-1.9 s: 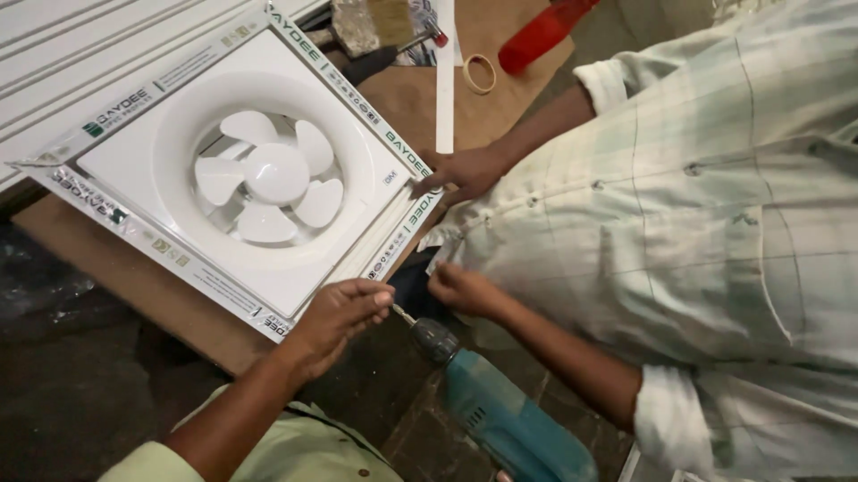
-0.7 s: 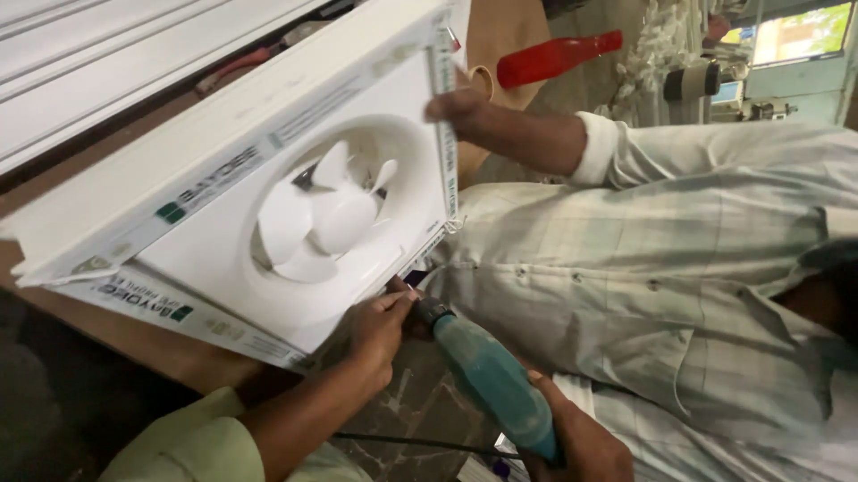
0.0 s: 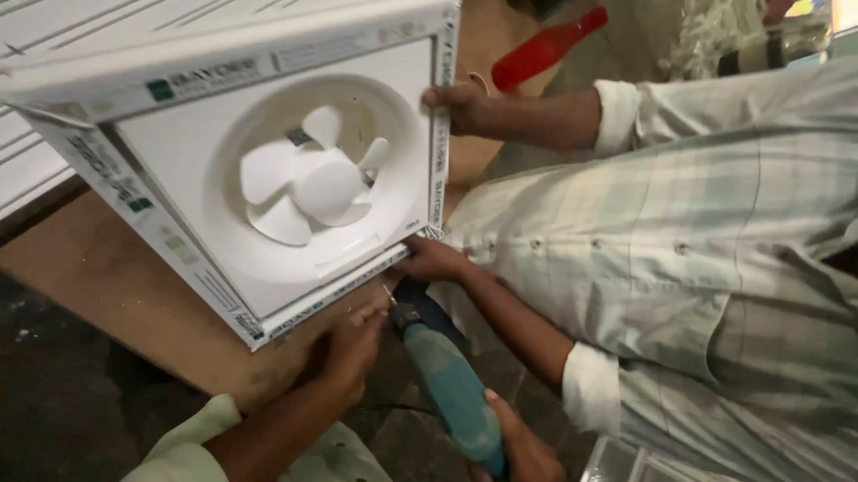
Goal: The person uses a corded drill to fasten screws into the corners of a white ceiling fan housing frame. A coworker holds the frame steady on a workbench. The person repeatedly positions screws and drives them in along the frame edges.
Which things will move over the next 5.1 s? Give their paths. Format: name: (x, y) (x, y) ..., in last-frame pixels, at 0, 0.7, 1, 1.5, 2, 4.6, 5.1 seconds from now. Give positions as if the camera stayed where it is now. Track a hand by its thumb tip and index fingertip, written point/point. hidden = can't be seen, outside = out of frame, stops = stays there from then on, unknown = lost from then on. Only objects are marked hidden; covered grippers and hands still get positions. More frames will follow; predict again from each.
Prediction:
teal corded drill: (452, 384) (452, 305) (436, 296) (430, 279) (440, 269) hidden hidden
left hand: (382, 314)/(387, 306) (391, 301)/(384, 249) (386, 305)/(373, 250) (381, 306)/(365, 251) (382, 296)/(367, 243) unknown
right hand: (480, 445)/(490, 394) (474, 356)/(496, 290) (460, 336)/(477, 275) (455, 322)/(469, 257) (466, 313)/(482, 249) unknown

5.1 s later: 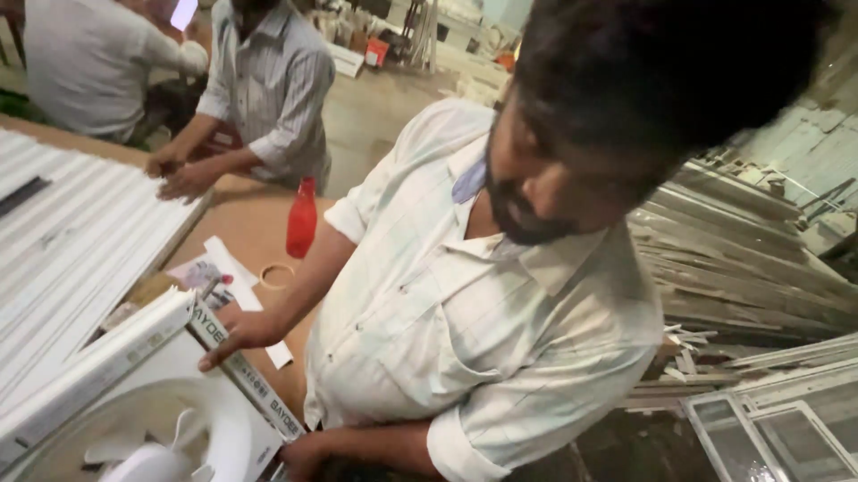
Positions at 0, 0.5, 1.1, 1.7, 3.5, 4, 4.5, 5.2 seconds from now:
white fan housing frame: (154, 439) (154, 439) (154, 439) (154, 439) (150, 465) (140, 453) (130, 441) (130, 441)
right hand: (271, 479)/(242, 436) (273, 481)/(248, 441) outside outside/(325, 461) outside/(307, 462) outside outside outside

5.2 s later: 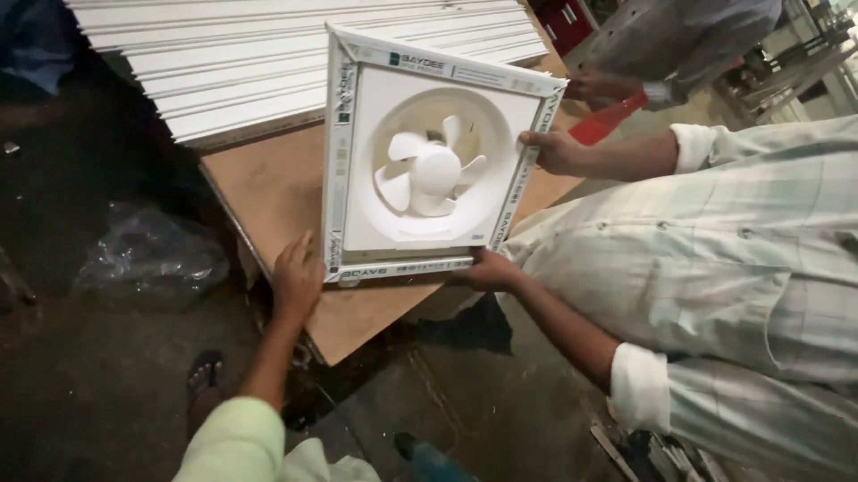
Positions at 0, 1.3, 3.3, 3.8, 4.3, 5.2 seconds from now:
teal corded drill: (436, 463) outside (493, 348) (492, 280) (495, 242) (492, 240)
small metal screw: hidden hidden (424, 267) (441, 238) (439, 221) (439, 221)
left hand: (327, 251)/(313, 217) (322, 225)/(299, 197) (417, 261)/(423, 267) (444, 237)/(451, 237) (454, 229)/(450, 216) (449, 239)/(447, 216)
right hand: (438, 276)/(444, 252) outside (475, 334)/(488, 314) (496, 321)/(528, 290) (499, 271)/(531, 242) (500, 271)/(528, 232)

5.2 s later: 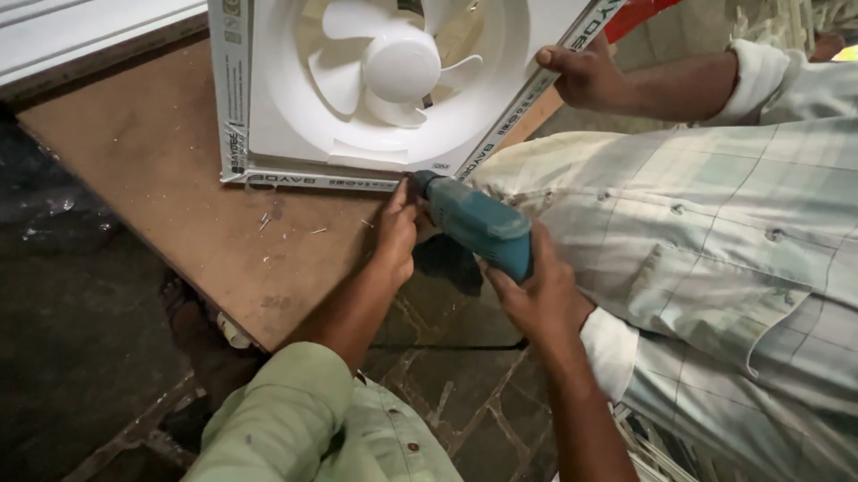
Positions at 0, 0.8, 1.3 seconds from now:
teal corded drill: (479, 224) (475, 218) (467, 208)
left hand: (419, 199)/(414, 163) (369, 190)/(377, 165) (366, 177)/(378, 156)
right hand: (487, 265)/(525, 215) (482, 258)/(520, 197) (474, 243)/(515, 184)

